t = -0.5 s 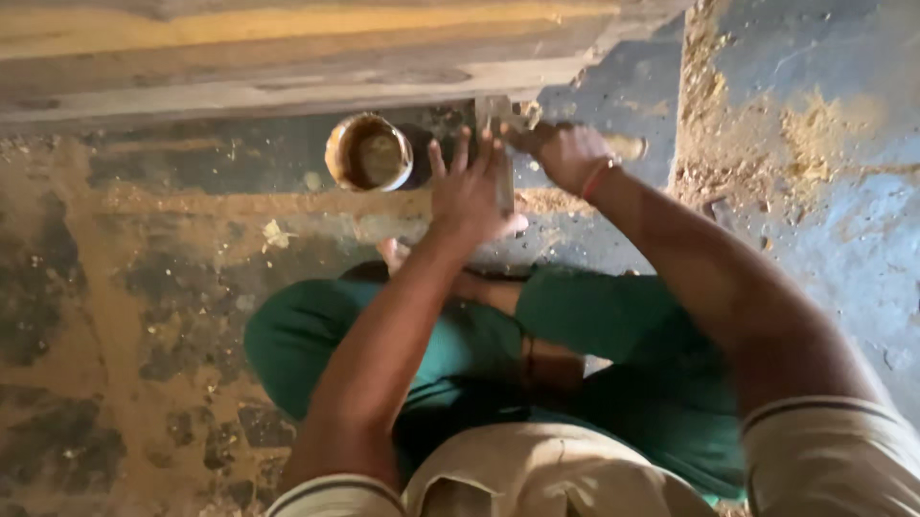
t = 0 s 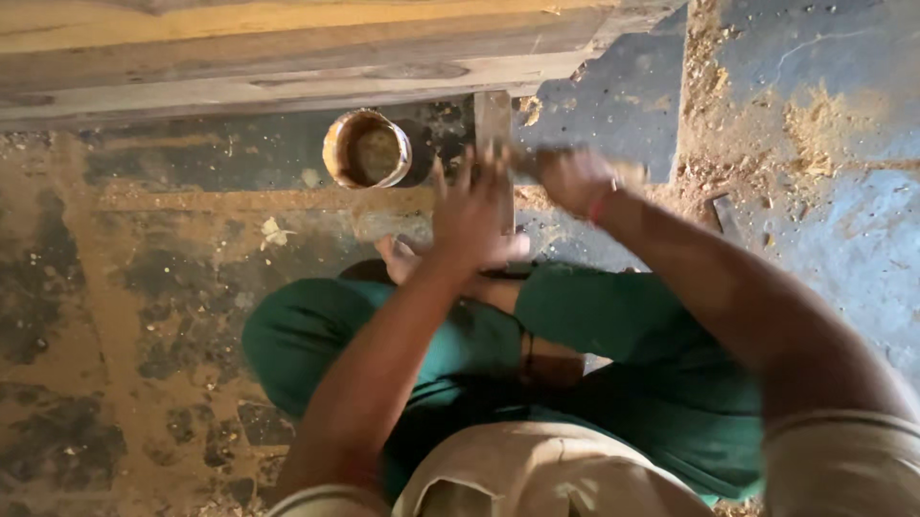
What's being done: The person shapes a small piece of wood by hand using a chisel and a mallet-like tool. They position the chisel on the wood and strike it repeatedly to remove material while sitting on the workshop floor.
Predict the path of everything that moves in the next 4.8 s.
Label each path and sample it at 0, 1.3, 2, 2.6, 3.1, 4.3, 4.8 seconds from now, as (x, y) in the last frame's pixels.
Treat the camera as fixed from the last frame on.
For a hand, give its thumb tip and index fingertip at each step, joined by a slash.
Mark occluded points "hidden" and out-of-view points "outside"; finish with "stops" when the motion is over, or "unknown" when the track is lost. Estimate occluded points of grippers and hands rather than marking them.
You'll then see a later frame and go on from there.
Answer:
wide chisel with wooden handle: (566, 167) (561, 131) (563, 172) (583, 215) (574, 219) (528, 236) (528, 217)
left hand: (525, 241)/(500, 154) (520, 214)/(499, 123) (527, 250)/(509, 163) (523, 231)/(509, 203) (512, 198)/(505, 218) (454, 185)/(460, 192) (450, 163)/(464, 165)
right hand: (540, 170)/(515, 156) (540, 134)/(505, 125) (550, 171)/(516, 156) (571, 223)/(563, 213) (559, 225)/(548, 215) (522, 245)/(515, 250) (535, 257)/(537, 222)

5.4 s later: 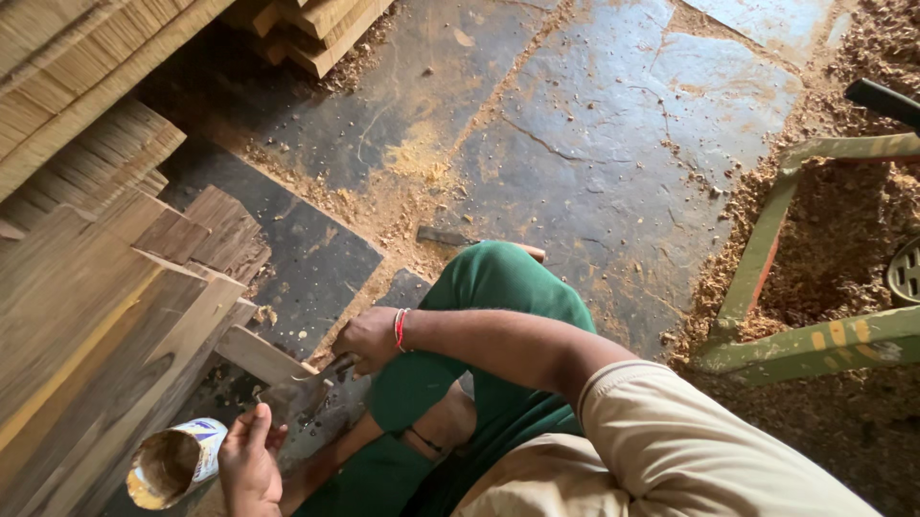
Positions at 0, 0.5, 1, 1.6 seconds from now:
left hand: (260, 412)/(262, 414) (259, 407)/(263, 408) (245, 402)/(258, 406) (249, 403)/(254, 405)

